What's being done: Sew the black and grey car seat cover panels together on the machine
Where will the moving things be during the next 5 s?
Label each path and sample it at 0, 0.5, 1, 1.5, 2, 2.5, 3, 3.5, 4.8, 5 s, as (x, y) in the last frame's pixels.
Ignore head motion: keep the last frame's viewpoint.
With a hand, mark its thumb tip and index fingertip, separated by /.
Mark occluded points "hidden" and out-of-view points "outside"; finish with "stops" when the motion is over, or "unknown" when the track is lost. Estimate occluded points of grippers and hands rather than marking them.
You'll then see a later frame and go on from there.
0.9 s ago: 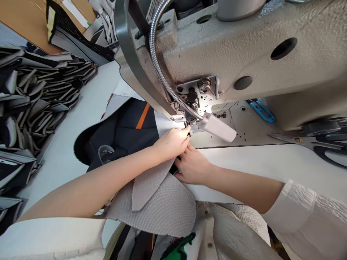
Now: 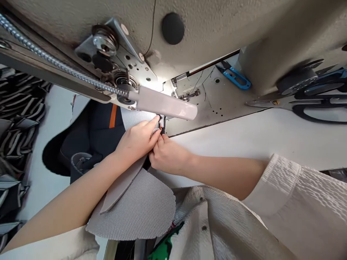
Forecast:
black and grey car seat cover: (106, 141) (113, 144) (115, 137) (113, 139) (101, 148) (102, 156) (104, 165) (101, 160) (102, 164) (102, 164)
blue thread snips: (234, 76) (234, 76) (234, 76) (234, 76) (234, 76) (234, 76) (222, 103) (214, 108) (146, 142) (150, 141)
left hand: (157, 131)/(158, 119) (157, 131)/(158, 120) (152, 130)/(156, 120) (119, 140)/(129, 135) (102, 158)/(104, 156) unknown
right hand: (155, 153)/(154, 147) (156, 155)/(156, 151) (156, 159)/(154, 153) (150, 167)/(143, 164) (152, 168)/(148, 168) (164, 141)/(160, 140) (216, 109)/(217, 99) (219, 116)/(218, 110) (139, 149)/(147, 145) (145, 149)/(154, 143)

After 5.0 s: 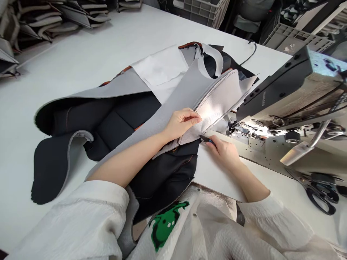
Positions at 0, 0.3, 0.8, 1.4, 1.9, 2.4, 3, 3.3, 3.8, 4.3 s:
black and grey car seat cover: (144, 121) (143, 120) (141, 120) (149, 112) stops
blue thread snips: (207, 139) (260, 149) (264, 143) (265, 145) hidden hidden hidden hidden (241, 140) hidden
metal bobbin cover slide plate: (242, 136) (242, 136) (242, 136) (242, 136) (246, 139) (246, 140) (254, 139) hidden hidden hidden
left hand: (202, 120)/(200, 120) (198, 114)/(196, 122) (201, 118)/(198, 125) (237, 180)/(244, 167) (248, 165)/(251, 149) (251, 165)/(256, 150) (220, 187)/(229, 181) (218, 174)/(228, 167) stops
right hand: (208, 144)/(210, 143) (254, 152)/(258, 142) (262, 147)/(263, 140) (262, 146)/(268, 142) unknown

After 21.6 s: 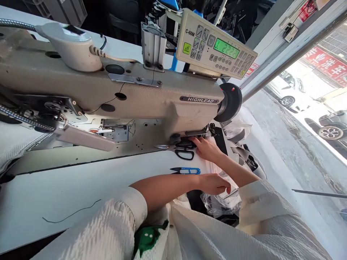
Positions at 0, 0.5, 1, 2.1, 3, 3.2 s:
blue thread snips: (186, 170) (186, 170) (186, 170) (186, 170) (179, 150) (176, 154)
left hand: (222, 189)/(228, 195) (220, 195)/(225, 199) (220, 194)/(224, 199) (220, 195)/(222, 202) (190, 172)/(196, 178) (189, 181)/(195, 183)
right hand: (197, 147)/(190, 139) (199, 148)/(193, 140) (214, 144)/(204, 141) (212, 135)/(214, 123) (210, 132)/(214, 122) (215, 137)/(220, 129)

